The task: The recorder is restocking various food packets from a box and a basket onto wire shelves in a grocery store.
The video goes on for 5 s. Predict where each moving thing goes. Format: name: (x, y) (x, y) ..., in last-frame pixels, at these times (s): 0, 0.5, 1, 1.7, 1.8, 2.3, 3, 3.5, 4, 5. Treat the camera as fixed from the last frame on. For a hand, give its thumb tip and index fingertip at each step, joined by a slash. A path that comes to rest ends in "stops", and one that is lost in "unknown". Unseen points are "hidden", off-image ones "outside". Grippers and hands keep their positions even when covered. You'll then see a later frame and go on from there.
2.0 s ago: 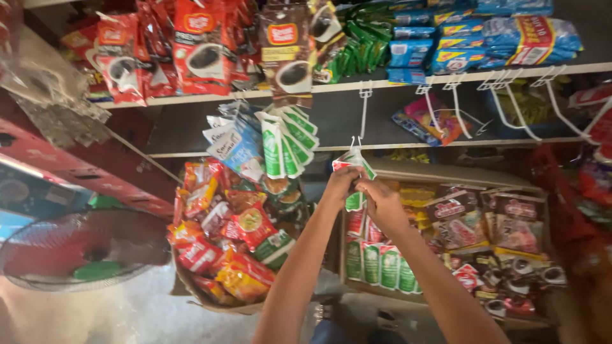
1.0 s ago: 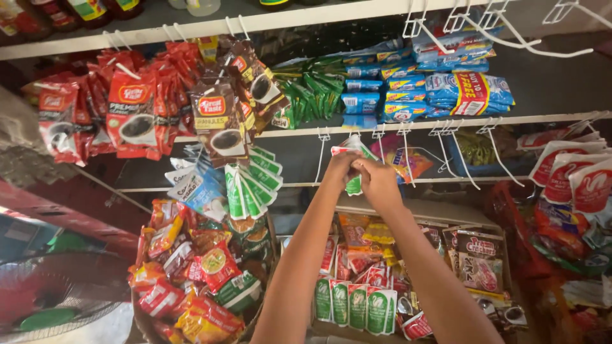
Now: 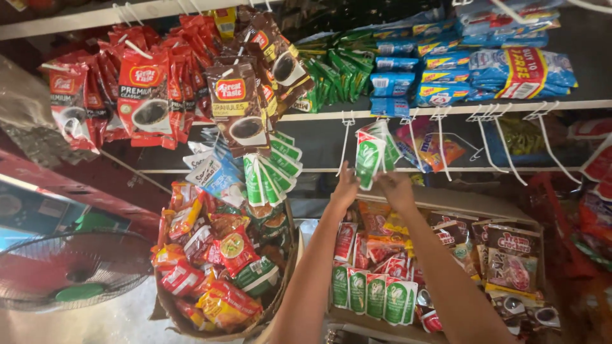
bunch of green pouches with red corners: (376, 153) (368, 151) (368, 151) (368, 151) (368, 151) (368, 151) (368, 151) (368, 151) (361, 137) (362, 142)
green swan vinegar pouch: hidden (366, 179) (363, 198) (364, 230) (367, 248) (402, 295) stops
left hand: (359, 178)/(346, 161) (369, 195)/(362, 193) (370, 216)/(363, 213) (368, 249)/(357, 240) (371, 265)/(361, 247) (385, 321)/(388, 296) (390, 305)/(391, 277) (369, 195)/(371, 161) (371, 198)/(379, 163) (353, 204)/(362, 196)
right hand: (376, 179)/(375, 176) (371, 195)/(374, 192) (370, 223)/(373, 211) (362, 259)/(373, 236) (363, 279)/(372, 251) (400, 314)/(420, 294) (379, 313)/(399, 280) (373, 181)/(384, 157) (358, 154)/(364, 149) (362, 208)/(366, 199)

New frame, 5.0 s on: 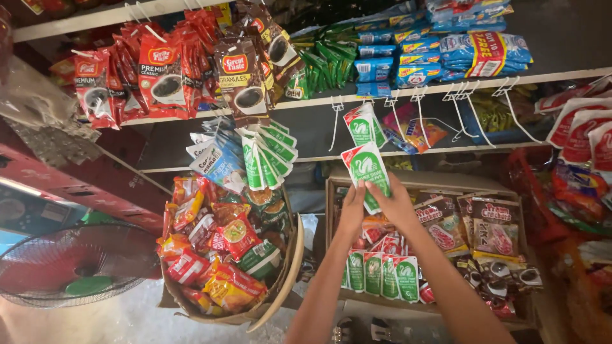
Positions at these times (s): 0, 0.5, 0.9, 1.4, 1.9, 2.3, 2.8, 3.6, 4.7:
bunch of green pouches with red corners: (363, 125) (363, 125) (363, 125) (363, 125) (363, 125) (363, 125) (368, 121) (362, 121) (363, 142)
green swan vinegar pouch: (368, 175) (360, 223) (361, 275) (349, 267) stops
left hand: (360, 184)/(368, 177) (355, 227)/(362, 224) (354, 274)/(355, 269) (348, 299)/(349, 273) (358, 302)/(354, 282) (366, 239)/(365, 220) (379, 167)/(387, 135) (378, 171)/(383, 144) (383, 176)/(387, 145)
right hand: (369, 185)/(371, 178) (361, 233)/(358, 228) (355, 283)/(363, 279) (354, 282)/(361, 259) (359, 299)/(351, 287) (367, 240)/(367, 215) (381, 143)/(388, 124) (365, 119)/(367, 114) (375, 146)/(374, 140)

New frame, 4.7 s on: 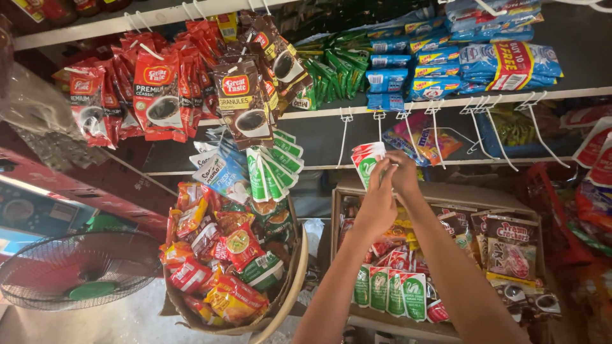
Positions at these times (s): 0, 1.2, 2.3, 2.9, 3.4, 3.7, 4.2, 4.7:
green swan vinegar pouch: hidden (373, 186) (368, 277) (362, 280) stops
left hand: (388, 198)/(394, 166) (374, 203)/(369, 195) (363, 285)/(362, 285) (355, 299)/(351, 282) (363, 319)/(359, 301) (367, 324)/(371, 303) (378, 214)/(366, 180) (386, 213)/(386, 174)
right hand: (381, 162)/(380, 156) (379, 204)/(379, 195) (369, 292)/(370, 291) (373, 303)/(383, 286) (362, 319)/(359, 301) (363, 307)/(366, 288) (384, 193)/(391, 169) (363, 168)/(364, 160)

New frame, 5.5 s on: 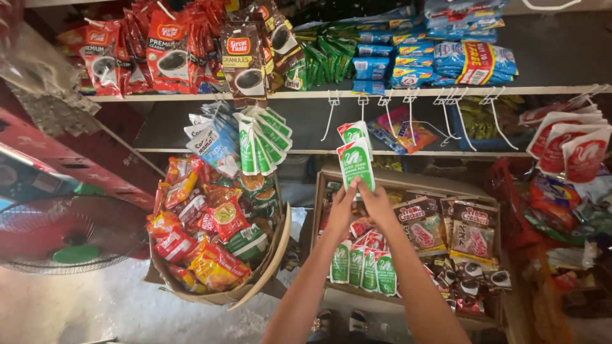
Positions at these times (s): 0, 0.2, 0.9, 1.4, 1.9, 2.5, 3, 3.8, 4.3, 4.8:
green swan vinegar pouch: (356, 165) (359, 167) (361, 251) (360, 265) (365, 263) stops
left hand: (354, 183)/(362, 181) (355, 189)/(363, 187) (359, 265)/(356, 264) (350, 292)/(346, 269) (355, 306)/(355, 285) (361, 229)/(367, 208) (365, 173)/(365, 143) (364, 180)/(357, 155) (365, 173)/(347, 160) (366, 179)/(359, 163)
right hand: (359, 181)/(355, 190) (361, 184)/(356, 191) (363, 263)/(364, 265) (365, 283)/(373, 270) (357, 297)/(354, 292) (366, 226)/(364, 220) (367, 149)/(374, 128) (359, 142)/(362, 126) (358, 158)/(360, 152) (359, 160)/(361, 156)

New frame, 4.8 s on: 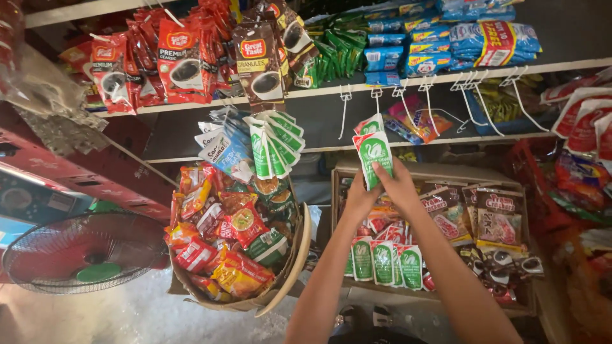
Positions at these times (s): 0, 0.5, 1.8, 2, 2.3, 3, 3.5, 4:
green swan vinegar pouch: (375, 160) (384, 212) (405, 261) stops
green swan vinegar pouch: (370, 127) (370, 127) (370, 127) (370, 127) (370, 127) (365, 125) (379, 158) (381, 165)
left hand: (383, 184)/(374, 166) (389, 238)/(383, 218) (400, 299)/(398, 282) (404, 288)/(398, 271) (402, 227)/(396, 211) (375, 162)/(377, 128) (379, 164)/(381, 132) (378, 165)/(379, 167)
right hand: (375, 165)/(375, 160) (384, 228)/(388, 213) (408, 295)/(404, 282) (406, 284)/(402, 277) (402, 229)/(397, 217) (367, 137)/(370, 118) (376, 164)/(375, 146) (382, 175)/(383, 164)

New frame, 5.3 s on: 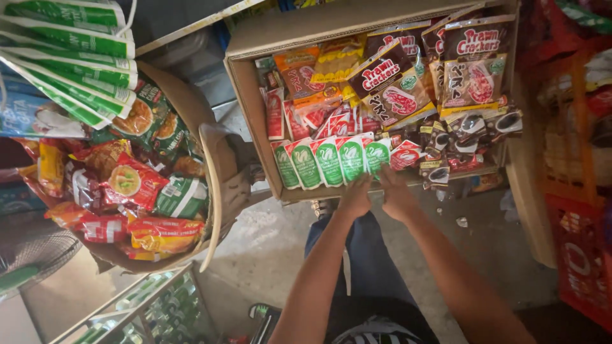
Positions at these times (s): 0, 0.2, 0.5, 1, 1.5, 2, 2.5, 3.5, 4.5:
fanned bunch of green and white pouches: (72, 59) (72, 59) (72, 59) (72, 59) (72, 59) (49, 42) (58, 50) (124, 28) outside
left hand: (366, 195)/(371, 174) (368, 192)/(372, 169) (365, 177)/(360, 147) (269, 149)/(247, 122) (128, 134)/(108, 109) (25, 58)/(54, 51) (15, 18)/(37, 29) outside/(113, 2) outside
right hand: (388, 195)/(379, 170) (386, 189)/(378, 168) (366, 174)/(364, 151) (269, 149)/(254, 124) (117, 119)/(102, 103) (30, 51)/(28, 61) (1, 42)/(11, 57) (77, 18)/(76, 22) outside

